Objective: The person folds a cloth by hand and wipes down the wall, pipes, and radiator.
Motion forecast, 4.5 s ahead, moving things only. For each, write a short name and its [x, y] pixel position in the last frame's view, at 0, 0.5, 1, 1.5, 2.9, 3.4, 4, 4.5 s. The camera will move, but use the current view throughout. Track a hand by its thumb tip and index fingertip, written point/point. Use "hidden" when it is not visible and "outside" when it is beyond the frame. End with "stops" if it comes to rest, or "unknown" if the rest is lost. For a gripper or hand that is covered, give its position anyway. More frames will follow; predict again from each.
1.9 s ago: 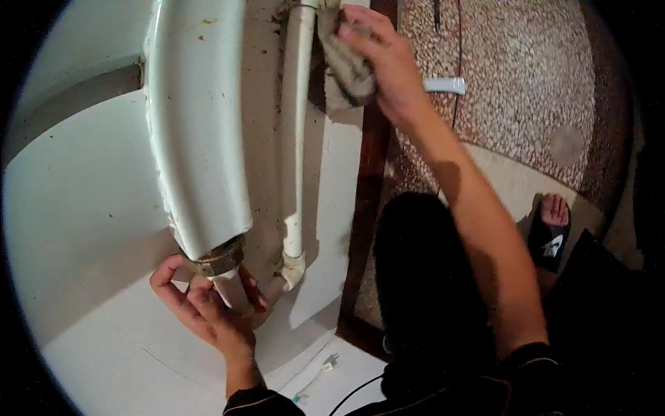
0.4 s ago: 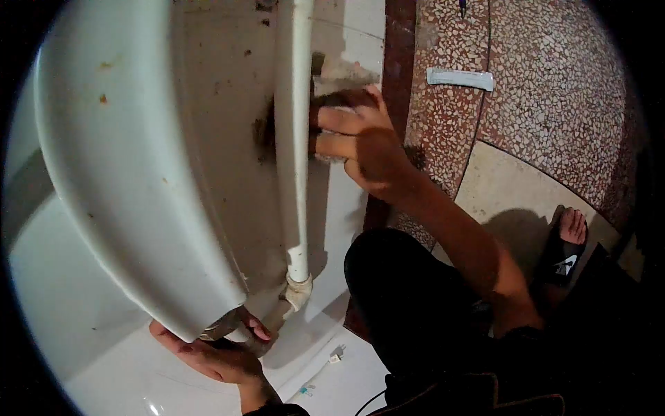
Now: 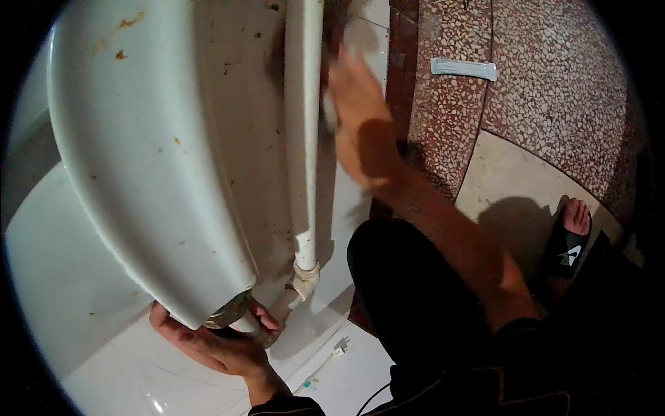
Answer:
dirty beige cloth: [338, 57] [334, 128] [374, 110] [331, 174] [379, 93] [383, 101] [444, 104] [461, 105]
left hand: [166, 334]/[156, 285] [167, 324]/[167, 282] [178, 329]/[166, 280] [174, 330]/[173, 286] [172, 315]/[160, 287] [175, 331]/[147, 305] [184, 333]/[182, 291] [177, 330]/[175, 282]
right hand: [328, 101]/[323, 69] [341, 169]/[323, 158] [373, 88]/[366, 83] [332, 154]/[329, 145] [357, 61]/[356, 64] [349, 70]/[352, 71] [441, 59]/[426, 52] [520, 66]/[479, 35]

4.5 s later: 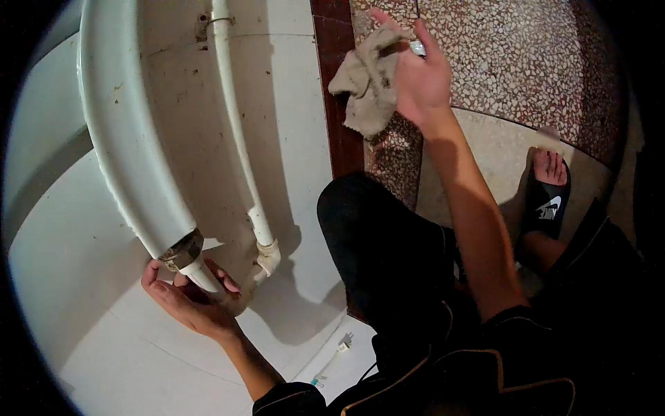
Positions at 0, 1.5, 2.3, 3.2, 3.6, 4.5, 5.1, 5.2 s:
dirty beige cloth: [369, 81] [359, 127] hidden [291, 93] [136, 141] [131, 101] [162, 71] [199, 66]
left hand: [153, 282]/[158, 255] [153, 288]/[150, 269] unknown
right hand: [415, 29]/[372, 16] [316, 123]/[323, 109] unknown

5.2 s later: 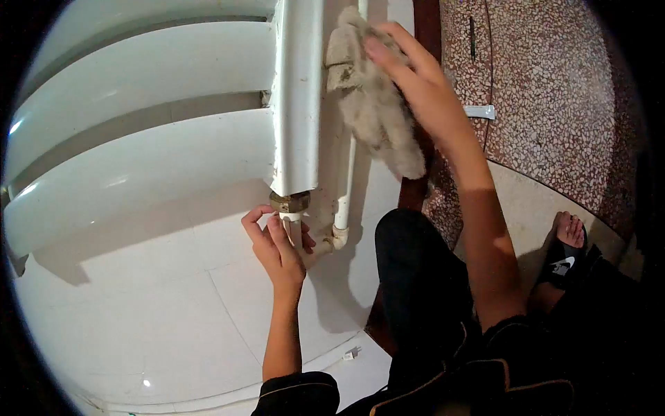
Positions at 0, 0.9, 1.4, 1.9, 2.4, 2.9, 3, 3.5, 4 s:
dirty beige cloth: [372, 99] [413, 172] [463, 177] [394, 242] [331, 180] [320, 192] [322, 170] [322, 192] [329, 172]
left hand: [269, 217]/[271, 211] [361, 213]/[345, 210] [392, 281]/[378, 284] [365, 266]/[329, 234] [316, 231]/[294, 225] [301, 227]/[296, 227] [302, 227]/[297, 228] [298, 225]/[297, 228] [295, 223]/[298, 227]
right hand: [364, 53]/[359, 41] [435, 154]/[428, 128] [500, 54]/[490, 44] [383, 263]/[375, 246] [311, 188]/[318, 182] [309, 162]/[315, 176] [308, 135]/[312, 154] [311, 152]/[314, 161] [305, 108]/[318, 127]

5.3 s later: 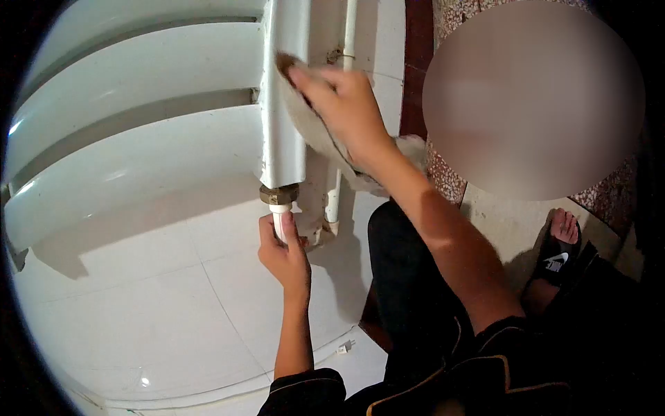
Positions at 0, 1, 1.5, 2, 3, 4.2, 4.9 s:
dirty beige cloth: [322, 135] [383, 159] [398, 187] [359, 185] [386, 187] [295, 280] [331, 255]
left hand: [285, 216]/[289, 223] [281, 215]/[288, 216] [282, 215]/[287, 216] [282, 214]/[290, 216] [257, 235]/[300, 223] [258, 269]/[256, 251] [299, 264]/[298, 255]
right hand: [293, 74]/[304, 103] [348, 143]/[353, 150] [327, 203]/[342, 198] [333, 191]/[349, 184] [335, 175]/[340, 181] [315, 322]/[327, 315] [342, 241]/[333, 235]

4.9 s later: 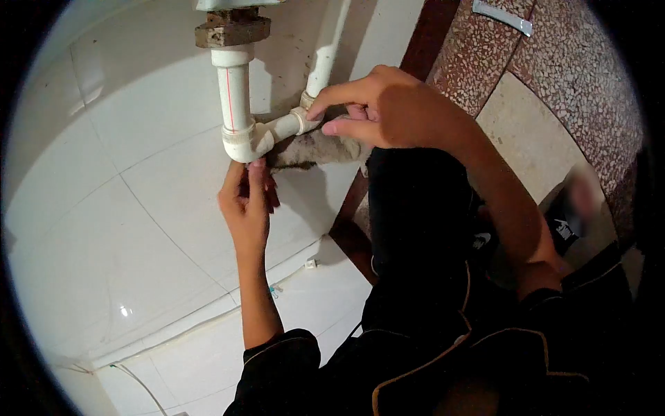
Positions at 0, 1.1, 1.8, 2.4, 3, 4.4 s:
dirty beige cloth: [312, 150] [318, 149] [318, 136] [306, 172] [318, 163] [304, 164]
left hand: [263, 161]/[262, 148] [253, 165]/[236, 152] [311, 146]/[296, 151] [253, 164]/[237, 159] [265, 156]/[255, 155] [243, 153]/[237, 144]
right hand: [334, 129]/[320, 117] [294, 102]/[282, 101] [288, 87]/[282, 86] [287, 96]/[285, 93] [291, 91]/[286, 87] [301, 75]/[286, 49]

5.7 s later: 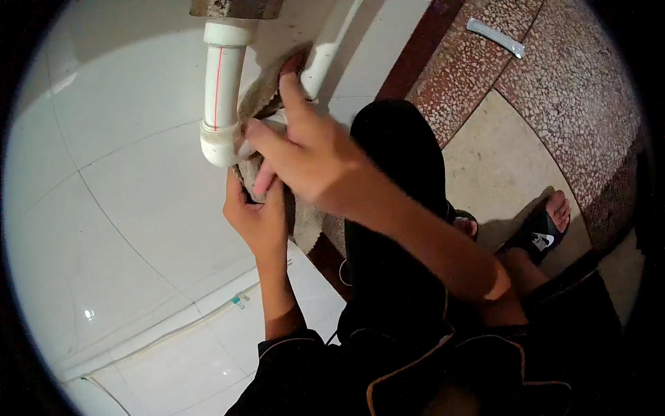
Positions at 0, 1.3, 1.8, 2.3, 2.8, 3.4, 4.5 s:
dirty beige cloth: [286, 192] [281, 159] [268, 167] [280, 188] [277, 219] [336, 223] [388, 95]
left hand: [272, 169]/[251, 151] [263, 184]/[242, 174] [249, 201]/[243, 196] [273, 220]/[269, 207] [246, 252]/[255, 261] [298, 251]/[286, 251] [289, 131]/[259, 121]
right hand: [261, 145]/[279, 77] [289, 97]/[310, 68] [292, 94]/[311, 63] [280, 107]/[301, 99] [303, 93]/[280, 82] [372, 202]/[347, 163] [390, 108]/[349, 52]

